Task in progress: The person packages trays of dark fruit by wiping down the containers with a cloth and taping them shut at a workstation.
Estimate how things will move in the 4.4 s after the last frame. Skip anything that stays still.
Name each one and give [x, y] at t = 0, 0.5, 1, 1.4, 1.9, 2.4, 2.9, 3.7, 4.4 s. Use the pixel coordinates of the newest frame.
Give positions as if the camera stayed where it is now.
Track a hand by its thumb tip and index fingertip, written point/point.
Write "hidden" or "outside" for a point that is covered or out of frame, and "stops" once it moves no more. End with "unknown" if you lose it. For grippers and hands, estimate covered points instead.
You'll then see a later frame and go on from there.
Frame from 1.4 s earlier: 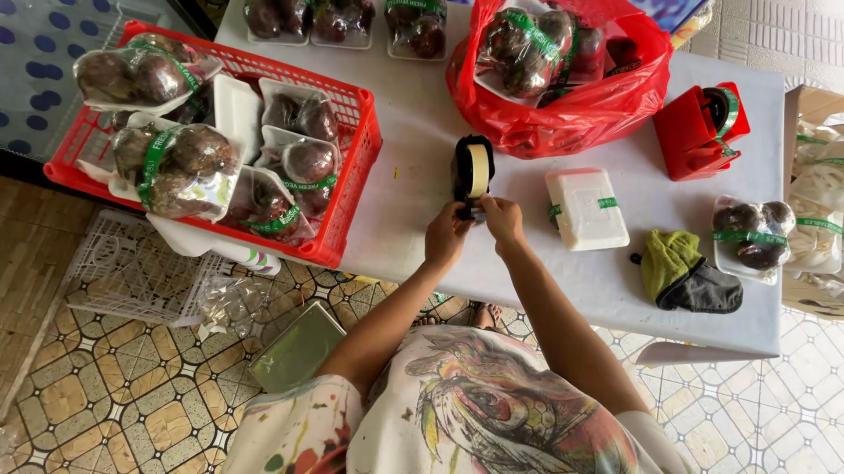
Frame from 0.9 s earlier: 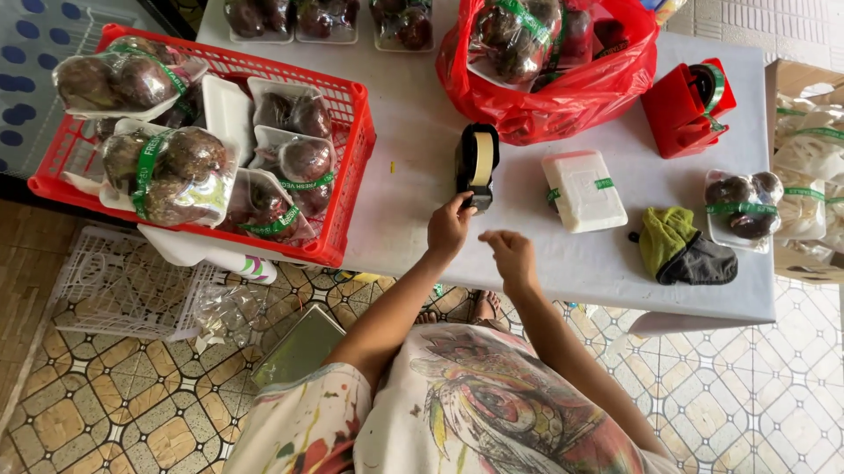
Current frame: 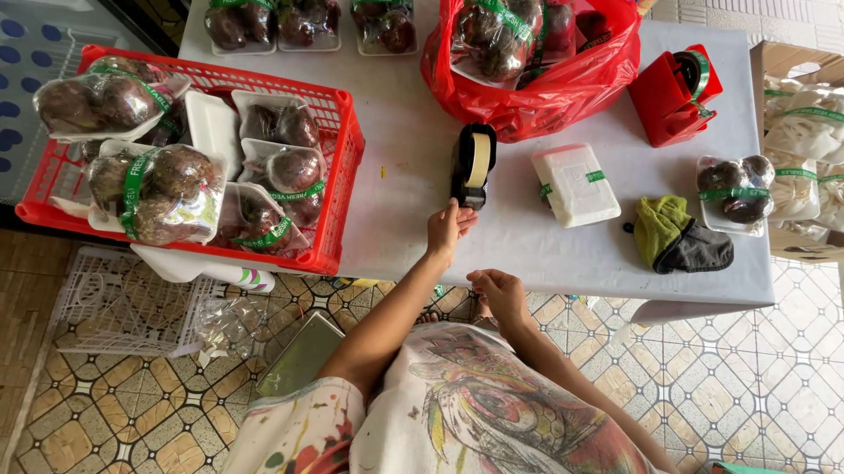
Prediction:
strip of clear tape: [471, 244] [473, 245] [474, 244] [540, 217] [600, 174] [595, 180] [588, 182] hidden hidden
left hand: [454, 197]/[473, 209] [458, 189]/[478, 207] [478, 213]/[478, 210] [536, 190]/[536, 181] [595, 139]/[596, 135] [584, 149]/[584, 146] [576, 142]/[569, 142] [602, 223]/[616, 178] [568, 192]/[527, 168]
right hand: [475, 271]/[469, 278] [478, 275]/[473, 281] [478, 274]/[472, 279] [549, 258]/[541, 255] [610, 204]/[620, 204] [607, 205]/[617, 209] [606, 210]/[611, 217] [617, 212]/[620, 208] [590, 169]/[586, 174]

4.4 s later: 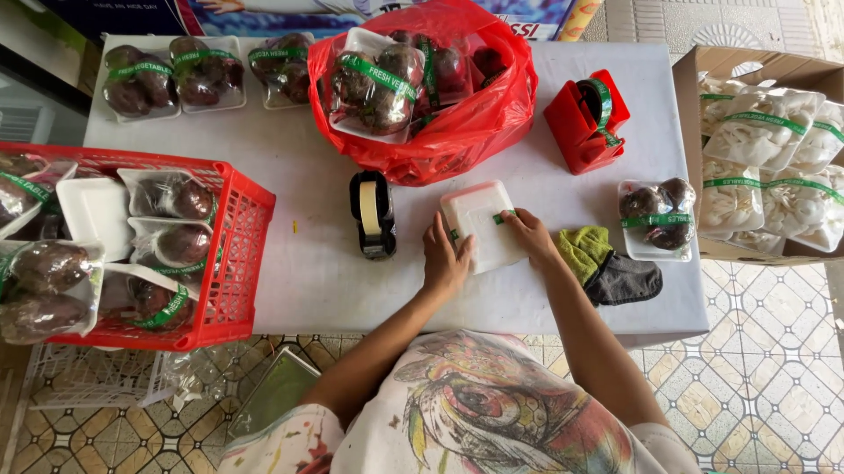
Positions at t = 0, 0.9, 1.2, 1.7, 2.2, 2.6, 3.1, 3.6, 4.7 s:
wrapped white tray of dark fruit with green tape: [483, 226] [476, 192] [480, 192] [482, 169] [405, 162] [275, 107] [220, 60] [239, 74] [293, 47]
small wrapped tray of dark fruit: [140, 82] [140, 82] [140, 82] [140, 82] [140, 82] [140, 82] [170, 93] [157, 86] [129, 75]
left hand: [475, 237]/[437, 213] [447, 158]/[504, 178] [457, 162]/[492, 179] [417, 146]/[450, 137] [330, 132]/[358, 148] [193, 43]/[238, 76] [212, 111]/[201, 112] [193, 134]/[199, 135] [210, 78]/[214, 104]
right hand: [503, 207]/[505, 210] [544, 205]/[541, 182] [553, 184]/[504, 207] [541, 185]/[535, 142] [466, 158]/[450, 145] [313, 88]/[299, 91] [245, 46]/[231, 50] [266, 60]/[254, 56] [315, 57]/[325, 37]

